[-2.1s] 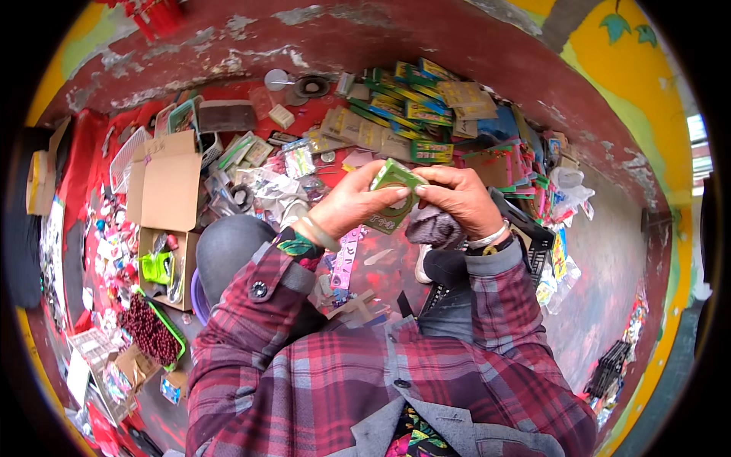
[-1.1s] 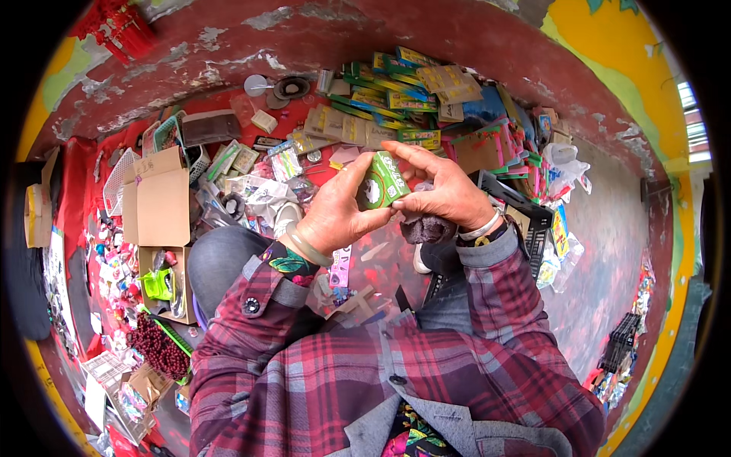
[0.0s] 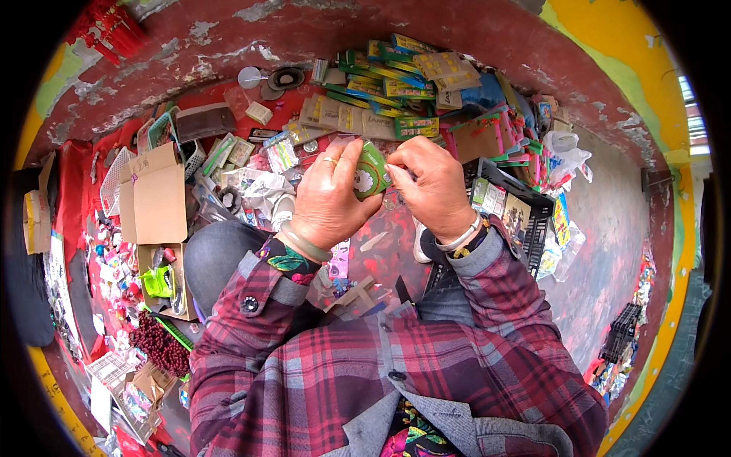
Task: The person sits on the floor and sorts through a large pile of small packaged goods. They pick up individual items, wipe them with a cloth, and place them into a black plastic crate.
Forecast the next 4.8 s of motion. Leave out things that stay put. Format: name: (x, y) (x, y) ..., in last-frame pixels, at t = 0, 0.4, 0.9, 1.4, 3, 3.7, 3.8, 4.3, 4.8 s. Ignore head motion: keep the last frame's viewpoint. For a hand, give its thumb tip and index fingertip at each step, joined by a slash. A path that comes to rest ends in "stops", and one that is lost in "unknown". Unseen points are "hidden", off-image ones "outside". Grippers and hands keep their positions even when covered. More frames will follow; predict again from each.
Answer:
small green box: (369, 171) (372, 172) (375, 172) (382, 189) (377, 179) (386, 182) stops
gray-purple cloth: (410, 197) (401, 190) (404, 187) (416, 180) (415, 212) (423, 208) (421, 205) (417, 209) (416, 208)
left hand: (373, 193)/(360, 140) (372, 194)/(368, 144) (374, 189)/(371, 144) (377, 203)/(377, 153) (376, 199)/(373, 149) (378, 200)/(388, 157) stops
right hand: (392, 168)/(395, 166) (392, 172)/(398, 168) (393, 174)/(402, 167) (423, 146)/(428, 144) (400, 171)/(391, 162) (407, 167)/(402, 161) (407, 164)/(403, 155) (405, 167)/(403, 164) (405, 169)/(404, 168)

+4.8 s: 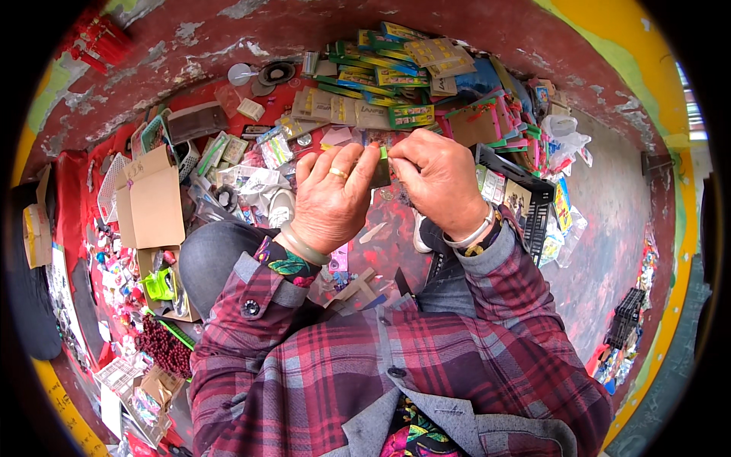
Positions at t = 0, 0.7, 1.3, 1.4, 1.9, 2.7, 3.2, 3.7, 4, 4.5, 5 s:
small green box: (378, 168) (381, 170) (373, 172) (382, 180) (376, 141) (361, 163) (368, 137) (368, 136) (369, 136) stops
gray-purple cloth: (409, 199) (407, 198) (418, 228) (411, 235) (394, 194) (395, 202) hidden hidden hidden hidden hidden
left hand: (361, 181)/(375, 148) (361, 186)/(379, 150) (386, 218)/(368, 131) (386, 221)/(373, 136) (355, 182)/(345, 118) (358, 180)/(360, 147) (364, 173)/(376, 181) (356, 165)/(380, 176) (355, 161)/(380, 175) (355, 162)/(377, 171) (352, 158)/(375, 168)
right hand: (397, 159)/(395, 158) (397, 163)/(402, 159) (409, 163)/(346, 145) (399, 173)/(339, 149) (393, 133)/(395, 113) (368, 175)/(361, 149) (394, 153)/(379, 125) stops

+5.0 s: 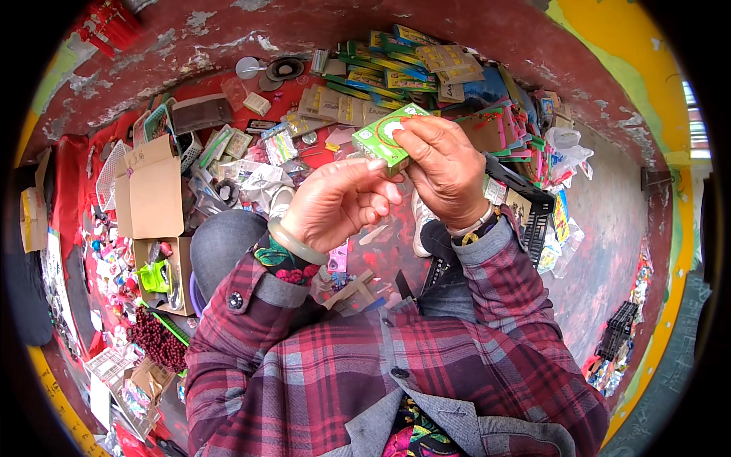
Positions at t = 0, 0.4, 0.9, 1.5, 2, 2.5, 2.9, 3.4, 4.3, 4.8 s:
small green box: (391, 138) (393, 136) (397, 135) (389, 141) (387, 141) (395, 135) (397, 134) (392, 138) (388, 141) (364, 142)
left hand: (368, 160)/(390, 172) (372, 164)/(392, 172) (372, 159)/(394, 173) (368, 157)/(387, 175) (354, 141)/(384, 164) (363, 144)/(398, 161) (364, 144)/(393, 164) (356, 143)/(384, 164) (341, 121)/(384, 142) (318, 116)/(374, 109)
right hand: (413, 154)/(400, 132) (414, 153)/(403, 130) (414, 152)/(405, 130) (408, 155)/(400, 133) (405, 156)/(396, 134) (414, 150)/(408, 128) (416, 151)/(406, 129) (410, 154)/(399, 134) (408, 154)/(401, 130) (396, 162)/(376, 138)

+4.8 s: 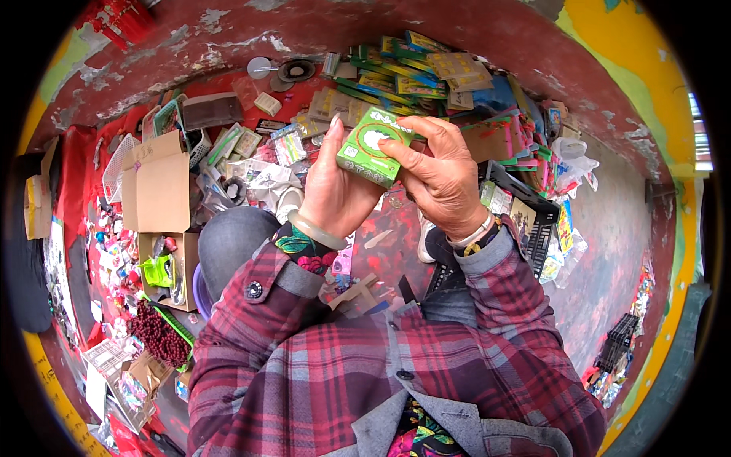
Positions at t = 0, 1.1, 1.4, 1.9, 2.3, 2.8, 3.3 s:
left hand: (331, 119)/(386, 114) (356, 127)/(382, 117) (361, 129)/(372, 112) (346, 123)/(375, 118) (346, 124)/(369, 120) (367, 137)/(364, 110) (362, 136)/(366, 117)
right hand: (405, 167)/(387, 143) (401, 178)/(396, 168) (396, 182)/(395, 174) (406, 164)/(408, 158) (390, 179)/(385, 165) (395, 180)/(387, 167) (384, 193)/(389, 188)

